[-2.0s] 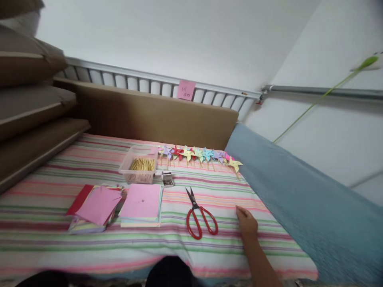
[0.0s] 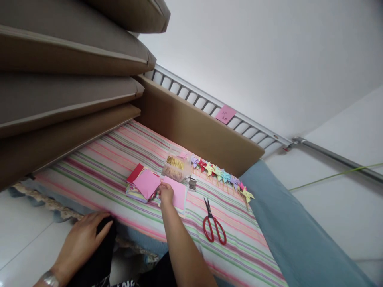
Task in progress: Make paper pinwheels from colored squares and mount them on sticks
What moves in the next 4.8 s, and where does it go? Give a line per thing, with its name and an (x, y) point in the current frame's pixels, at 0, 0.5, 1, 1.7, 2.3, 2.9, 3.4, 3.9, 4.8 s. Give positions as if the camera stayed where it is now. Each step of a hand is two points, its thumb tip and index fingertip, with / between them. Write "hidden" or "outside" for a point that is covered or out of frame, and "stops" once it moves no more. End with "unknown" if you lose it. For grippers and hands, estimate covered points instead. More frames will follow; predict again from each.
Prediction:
red-handled scissors: (211, 219) (211, 219) (211, 219) (211, 219) (211, 219) (211, 219) (211, 219) (209, 218) (230, 281)
pink paper square with diagonal creases: (147, 183) (145, 183) (145, 183) (145, 183) (148, 176) (142, 203) (158, 209) (140, 221) (151, 255)
left hand: (112, 222)/(110, 215) (110, 223)/(109, 214) (111, 223)/(109, 215) (111, 223)/(109, 215) (115, 223)/(114, 215) (142, 203)/(145, 198) (158, 211)/(158, 201) (144, 224)/(145, 218) (159, 254)/(158, 232)
right hand: (160, 182)/(160, 182) (159, 182)/(160, 182) (160, 180)/(161, 179) (158, 179)/(159, 177) (159, 173)/(159, 176) (148, 222)/(143, 221) (170, 212)/(165, 214) (214, 226)/(216, 223) outside/(220, 279)

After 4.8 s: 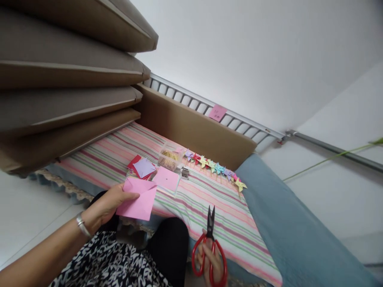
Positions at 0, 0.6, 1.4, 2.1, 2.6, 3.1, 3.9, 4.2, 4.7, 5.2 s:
red-handled scissors: (209, 242) (164, 259) (161, 258) (161, 259) (160, 258) stops
pink paper square with diagonal creases: (138, 199) (138, 190) (139, 196) (138, 196) (140, 199) (141, 202) stops
left hand: (142, 195)/(144, 189) (141, 188)/(139, 181) (144, 193)/(141, 188) (140, 193)/(138, 188) unknown
right hand: (203, 243)/(198, 234) (149, 273)/(148, 260) (144, 261)/(146, 254) (148, 266)/(149, 259) (147, 267)/(148, 260) (146, 263)/(145, 256) (144, 263)/(144, 257) stops

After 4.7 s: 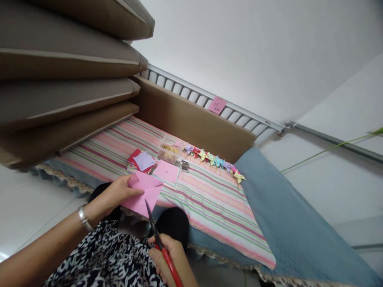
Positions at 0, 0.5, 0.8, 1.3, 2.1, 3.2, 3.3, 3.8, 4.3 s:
red-handled scissors: (162, 245) (160, 245) (160, 245) (159, 246) (174, 211) (171, 248) (172, 250) (169, 248) (168, 248)
pink paper square with diagonal creases: (144, 192) (143, 193) (142, 193) (142, 193) (149, 216) (142, 199) stops
left hand: (147, 191)/(145, 185) (146, 192)/(143, 186) (146, 192)/(142, 187) (147, 192)/(141, 187) (154, 210)/(155, 200) (147, 201)/(147, 201) (146, 201)/(146, 201) (147, 201)/(148, 199) (148, 203)/(150, 201)
right hand: (147, 248)/(147, 242) (146, 249)/(147, 244) (146, 250)/(147, 247) (151, 254)/(147, 244) (164, 215)/(165, 198) (159, 254)/(158, 253) (161, 255)/(159, 256) (159, 253)/(156, 254) (158, 253)/(154, 254)

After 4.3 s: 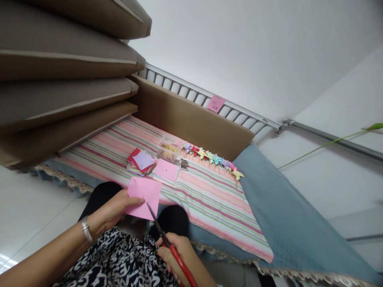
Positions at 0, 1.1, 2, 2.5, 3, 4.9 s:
red-handled scissors: (168, 243) (190, 239) (173, 207) (169, 247) (168, 246) (188, 228)
pink paper square with diagonal creases: (144, 198) (142, 202) (151, 195) (144, 195) (145, 197) (148, 212)
left hand: (148, 200)/(150, 199) (144, 205)/(148, 201) (156, 199)/(158, 198) (147, 197)/(147, 198) (148, 199)/(148, 201) (148, 213)/(150, 211)
right hand: (159, 248)/(155, 250) (180, 243)/(177, 225) (163, 208)/(168, 194) (160, 251)/(156, 245) (157, 251)/(154, 249) (177, 226)/(179, 206)

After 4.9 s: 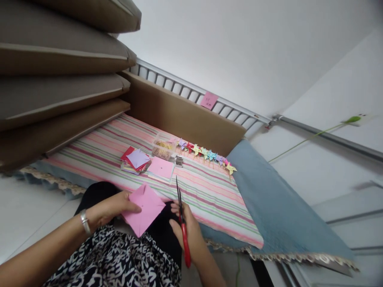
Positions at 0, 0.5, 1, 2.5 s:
red-handled scissors: (183, 222) (174, 199) (170, 217) (168, 241)
pink paper square with diagonal creases: (142, 209) (149, 200) (140, 195) (142, 197)
left hand: (142, 209)/(145, 208) (147, 195)/(151, 193) (144, 194)/(144, 193) (145, 196)/(145, 197)
right hand: (172, 221)/(173, 202) (162, 201)/(166, 189) (157, 217)/(159, 204) (157, 250)/(154, 244)

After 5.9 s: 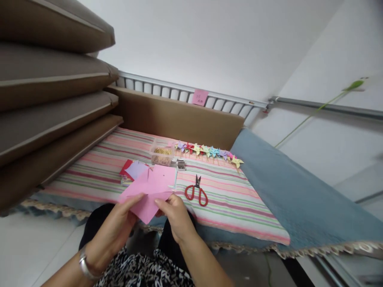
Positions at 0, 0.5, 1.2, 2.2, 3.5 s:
pink paper square with diagonal creases: (147, 194) (135, 195) (143, 197) (148, 207) (149, 211)
left hand: (147, 193)/(149, 187) (138, 194)/(139, 188) (146, 201)/(149, 192) (151, 209)/(156, 198) (149, 210)/(150, 208)
right hand: (154, 198)/(153, 198) (153, 219)/(139, 211) (150, 220)/(144, 221) (157, 208)/(154, 210) (160, 211)/(165, 193)

